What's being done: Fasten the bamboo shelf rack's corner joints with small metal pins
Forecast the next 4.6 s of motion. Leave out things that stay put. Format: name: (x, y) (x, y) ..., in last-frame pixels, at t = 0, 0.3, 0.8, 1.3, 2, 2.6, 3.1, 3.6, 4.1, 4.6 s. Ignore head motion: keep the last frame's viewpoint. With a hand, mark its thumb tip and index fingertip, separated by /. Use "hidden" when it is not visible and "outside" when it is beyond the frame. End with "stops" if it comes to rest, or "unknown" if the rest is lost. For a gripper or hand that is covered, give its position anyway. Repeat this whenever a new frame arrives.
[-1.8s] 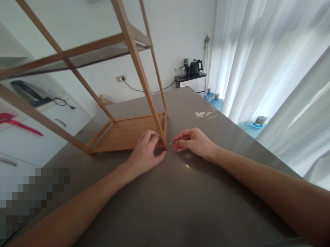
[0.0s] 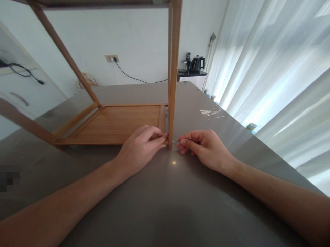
left hand: (164, 144)/(166, 143) (165, 143)/(167, 142) (174, 141)/(166, 132) (170, 144)/(166, 138) (170, 143)/(165, 139) (169, 143)/(163, 141) (168, 144)/(163, 141) (166, 146)/(164, 142) (163, 145)/(166, 145) (167, 140)/(169, 139)
right hand: (181, 141)/(178, 144) (182, 142)/(178, 144) (183, 142)/(180, 144) (184, 142)/(181, 149) (184, 144)/(183, 135) (189, 141)/(183, 143) (183, 141)/(181, 141) (182, 145)/(183, 145) (183, 146)/(182, 148) (183, 131)/(186, 133)

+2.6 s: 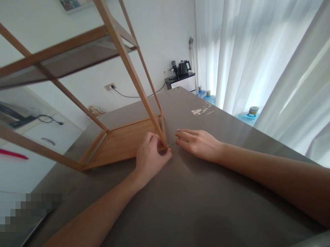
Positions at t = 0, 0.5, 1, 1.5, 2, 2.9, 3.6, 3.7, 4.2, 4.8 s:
left hand: (167, 148)/(161, 147) (166, 149)/(160, 148) (164, 152)/(161, 148) (161, 151)/(164, 150) (164, 146)/(166, 145) stops
right hand: (181, 142)/(179, 145) (178, 144)/(177, 143) (177, 147)/(178, 147) (177, 147)/(179, 150) (176, 135)/(180, 135) (180, 138)/(180, 140) (177, 137)/(182, 144) (177, 137)/(182, 144) (178, 138)/(178, 140) (177, 137)/(177, 142)

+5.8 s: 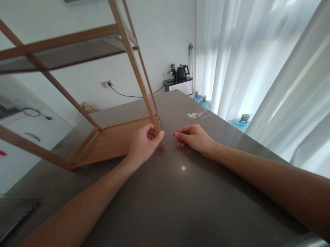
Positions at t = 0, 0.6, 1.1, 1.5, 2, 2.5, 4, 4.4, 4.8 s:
left hand: (164, 131)/(159, 135) (163, 132)/(157, 135) (163, 132)/(157, 135) (163, 132)/(158, 134) (164, 132)/(159, 134) (165, 136)/(158, 135) (146, 149)/(149, 144) stops
right hand: (175, 134)/(174, 137) (176, 141)/(174, 139) (175, 138)/(172, 139) (176, 139)/(173, 141) (173, 140)/(175, 141) (178, 147)/(174, 141) (173, 139)/(176, 137) (170, 140)/(174, 135) (175, 139)/(176, 138)

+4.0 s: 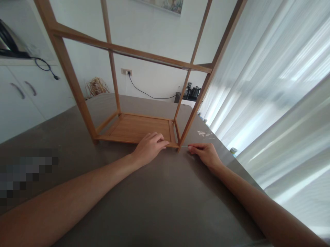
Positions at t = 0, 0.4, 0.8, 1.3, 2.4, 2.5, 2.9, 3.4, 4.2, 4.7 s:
left hand: (166, 147)/(169, 144) (166, 147)/(169, 144) (167, 147)/(170, 143) (165, 147)/(169, 144) (176, 148)/(176, 139) (178, 149)/(177, 140) (177, 148)/(175, 144) stops

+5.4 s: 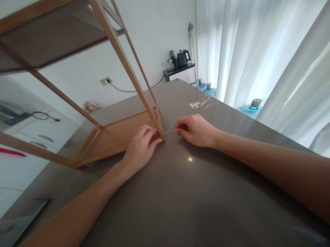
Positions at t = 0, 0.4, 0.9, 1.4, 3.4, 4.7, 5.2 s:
right hand: (178, 131)/(177, 133) (178, 132)/(176, 135) (178, 131)/(175, 134) (178, 131)/(176, 135) (160, 136)/(162, 133) (173, 133)/(169, 136) (173, 132)/(168, 136)

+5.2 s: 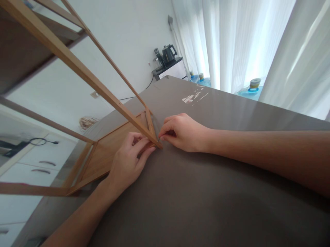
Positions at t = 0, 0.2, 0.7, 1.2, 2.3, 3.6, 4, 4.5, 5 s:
small thin metal hex key: (159, 139) (160, 140) hidden hidden (163, 143) (165, 144) (167, 143) (167, 147) (162, 142)
left hand: (151, 148)/(153, 142) (153, 147)/(151, 142) (156, 133)/(150, 134) (144, 154)/(144, 146) (145, 152)/(145, 146) stops
right hand: (167, 136)/(163, 141) (166, 136)/(162, 141) (164, 135)/(162, 141) (167, 134)/(166, 138) (164, 140)/(164, 144) (165, 139)/(164, 143) (162, 141)/(162, 141) (163, 142)/(162, 145) (159, 140)/(160, 140)

